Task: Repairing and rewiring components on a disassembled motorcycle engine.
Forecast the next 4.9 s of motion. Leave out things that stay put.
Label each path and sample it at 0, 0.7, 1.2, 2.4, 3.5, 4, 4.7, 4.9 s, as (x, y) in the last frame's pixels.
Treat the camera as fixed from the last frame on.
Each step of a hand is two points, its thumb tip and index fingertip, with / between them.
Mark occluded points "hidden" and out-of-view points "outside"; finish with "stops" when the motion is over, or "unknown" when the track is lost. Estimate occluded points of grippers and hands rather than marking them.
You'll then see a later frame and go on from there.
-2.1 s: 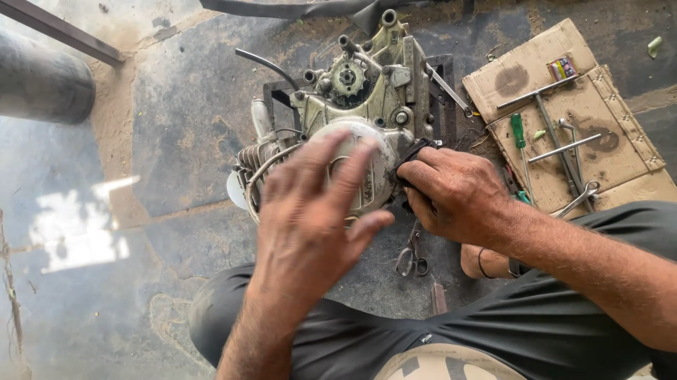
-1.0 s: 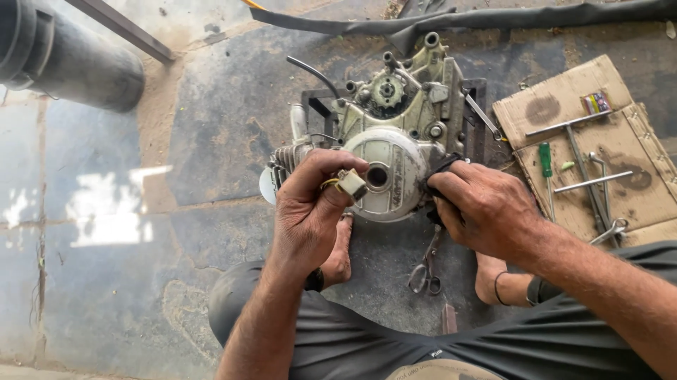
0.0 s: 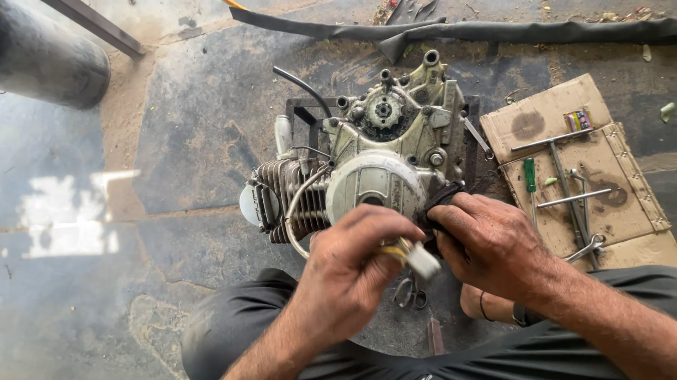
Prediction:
white wiring connector with wires: (423, 262) (373, 191) (373, 195) (380, 196) (393, 202) (371, 190) (342, 188) (358, 169)
black cloth rag: (438, 201) (431, 210) (418, 193) (425, 217) (430, 226) (443, 226) (447, 209) (445, 206)
left hand: (407, 251)/(416, 232) (369, 196)/(384, 195) (372, 201)/(384, 196) (375, 205)/(380, 196) (401, 215)/(393, 192) (365, 198)/(385, 185) (347, 191)/(330, 167) (355, 171)/(354, 143)
right hand: (440, 235)/(435, 214) (435, 205)/(432, 175) (413, 222)/(399, 205) (405, 212)/(418, 200) (412, 196)/(418, 188) (425, 206)/(433, 198) (442, 161)/(444, 156) (444, 159)/(448, 154)

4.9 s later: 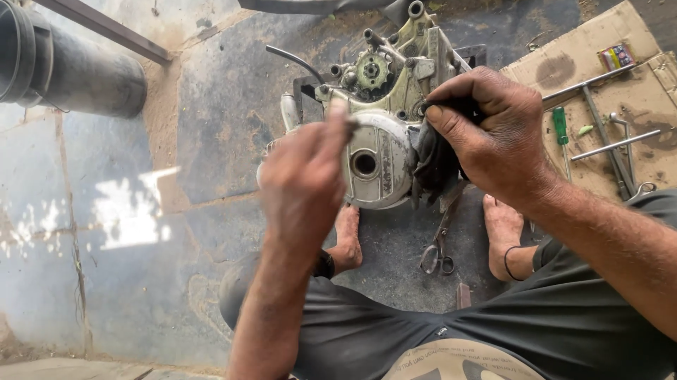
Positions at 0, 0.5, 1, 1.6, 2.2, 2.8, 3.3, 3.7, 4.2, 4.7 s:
white wiring connector with wires: (347, 129) (329, 117) (339, 124) (337, 125) (314, 142) (323, 145) (358, 151) (363, 153) (356, 163) (334, 154)
black cloth rag: (435, 158) (433, 163) (432, 169) (433, 167) (426, 172) (425, 177) (392, 197) (390, 200) (402, 188) (396, 193)
left hand: (346, 132)/(339, 102) (329, 127)/(314, 90) (336, 127)/(330, 99) (340, 140)/(329, 108) (317, 154)/(327, 126) (323, 155)/(336, 131) (361, 164)/(365, 137) (366, 166)/(370, 143) (354, 173)/(370, 149) (310, 156)/(343, 137)
right hand: (430, 111)/(434, 105) (425, 116)/(426, 109) (420, 126)/(420, 117) (418, 128)/(419, 122) (414, 134)/(415, 126) (411, 142)/(411, 129) (371, 160)/(374, 148) (380, 151)/(384, 145) (389, 133)/(394, 127) (381, 179)/(380, 154)

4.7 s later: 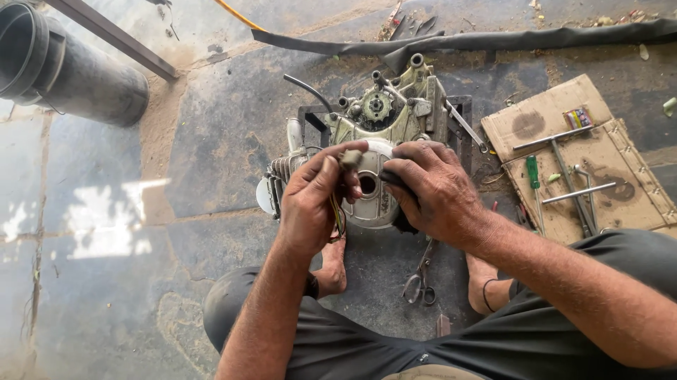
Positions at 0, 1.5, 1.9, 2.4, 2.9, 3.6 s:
white wiring connector with wires: (350, 158) hidden hidden (309, 142) (316, 145) (380, 168)
left hand: (329, 158)/(359, 144) (364, 166)/(359, 147) (365, 168)/(372, 144) (299, 153)/(304, 125) (304, 152)/(319, 134) (378, 180)/(372, 161)
right hand: (387, 188)/(388, 165) (393, 185)/(388, 163) (393, 187)/(388, 165) (390, 192)/(387, 164) (398, 190)/(395, 177) (388, 182)/(394, 170)

